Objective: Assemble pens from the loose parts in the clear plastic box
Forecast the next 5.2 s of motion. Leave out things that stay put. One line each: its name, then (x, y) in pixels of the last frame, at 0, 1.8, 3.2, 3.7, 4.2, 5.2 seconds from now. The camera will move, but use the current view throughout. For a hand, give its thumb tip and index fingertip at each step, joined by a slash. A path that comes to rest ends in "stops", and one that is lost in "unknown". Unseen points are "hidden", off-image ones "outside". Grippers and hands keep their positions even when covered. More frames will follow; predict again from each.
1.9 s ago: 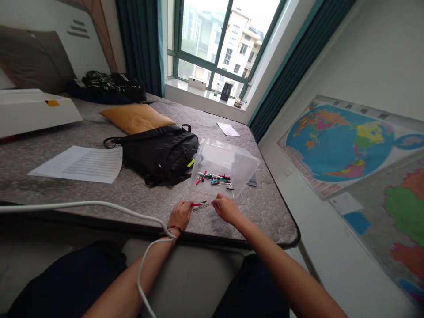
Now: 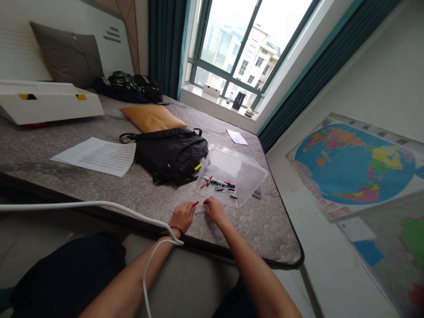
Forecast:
black pen grip sleeve: (205, 206) (218, 209) (218, 209) (218, 209) (217, 196) (204, 196)
right hand: (206, 204)/(204, 203) (231, 194)/(231, 193) (210, 194)/(208, 193) (221, 197)/(222, 198) (219, 198)/(217, 197) (203, 197)/(202, 196)

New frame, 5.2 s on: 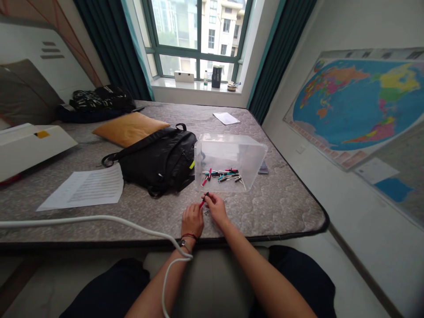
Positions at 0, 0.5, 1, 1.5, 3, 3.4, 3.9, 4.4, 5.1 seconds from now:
black pen grip sleeve: (207, 194) (210, 197) (213, 197) (210, 202) (213, 201) stops
right hand: (206, 196)/(204, 195) (208, 198)/(208, 199) (210, 199)/(209, 200) (212, 200)/(209, 198) (210, 204)/(209, 201) stops

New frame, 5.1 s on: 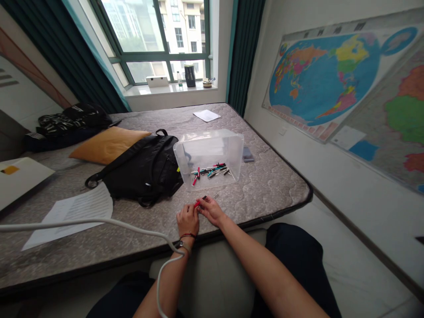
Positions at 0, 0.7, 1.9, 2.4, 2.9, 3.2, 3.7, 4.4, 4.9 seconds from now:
right hand: (201, 201)/(201, 200) (202, 200)/(202, 199) (215, 199)/(217, 201) (213, 172)/(212, 172) (208, 171)/(207, 173) (207, 172)/(206, 174) (208, 172)/(208, 173) (216, 195)/(219, 194) (223, 192)/(221, 192)

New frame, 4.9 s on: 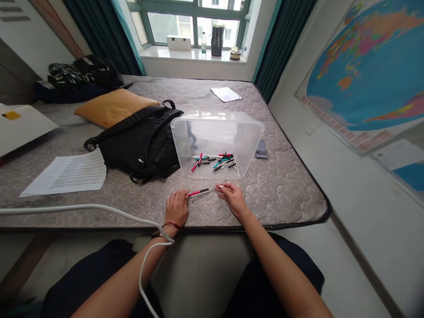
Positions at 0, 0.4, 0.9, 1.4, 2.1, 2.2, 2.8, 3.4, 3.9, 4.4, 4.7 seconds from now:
small silver pen tip: (221, 186) (216, 189) (213, 192) (212, 194) hidden hidden hidden hidden hidden hidden hidden
right hand: (221, 188)/(220, 187) (217, 191)/(216, 188) (213, 194)/(212, 193) (213, 192)/(214, 201) (212, 195)/(211, 199) (212, 194)/(211, 199) (213, 196)/(210, 194) stops

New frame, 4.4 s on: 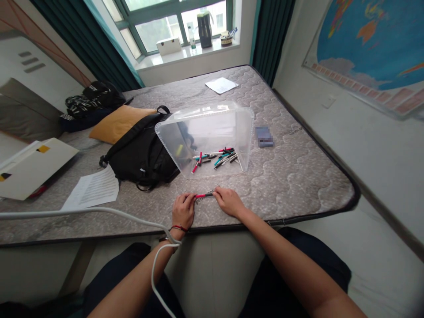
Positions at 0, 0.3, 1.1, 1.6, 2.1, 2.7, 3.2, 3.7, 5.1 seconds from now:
red pen barrel: (201, 196) (200, 196) (202, 191) (185, 198) (166, 202) (170, 206) (169, 206) (168, 200) (176, 201)
black pen grip sleeve: (209, 194) (209, 193) (213, 187) (195, 201) (170, 213) hidden hidden hidden hidden
left hand: (194, 200)/(197, 194) (195, 200)/(196, 195) (194, 201)/(194, 197) (181, 201)/(186, 195) (165, 203)/(172, 198) (168, 207)/(173, 201) (168, 210)/(171, 203) (167, 205)/(172, 201) (178, 204)/(180, 202)
right hand: (214, 193)/(214, 196) (215, 192)/(214, 194) (219, 183)/(221, 190) (198, 201)/(204, 204) (207, 167)/(208, 169) (204, 158)/(207, 160) (201, 159)/(206, 159) (198, 159)/(201, 160) (174, 206)/(178, 205)

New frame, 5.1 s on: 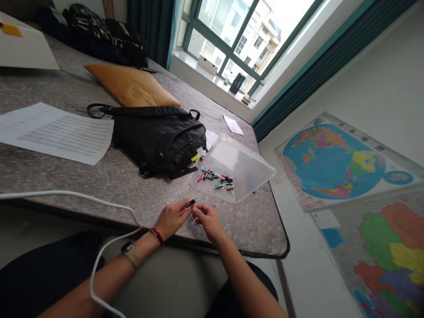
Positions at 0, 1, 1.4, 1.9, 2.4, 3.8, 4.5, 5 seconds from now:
red pen barrel: (189, 205) (196, 213) (197, 214) (197, 217) (199, 217) hidden outside (170, 317)
left hand: (192, 209)/(191, 207) (196, 216)/(192, 220) (197, 218)/(192, 221) (198, 220)/(194, 223) (199, 222)/(194, 225) unknown
right hand: (193, 209)/(191, 210) (204, 213)/(199, 211) (202, 214)/(201, 214) (203, 214)/(205, 220) (203, 216)/(207, 224) unknown

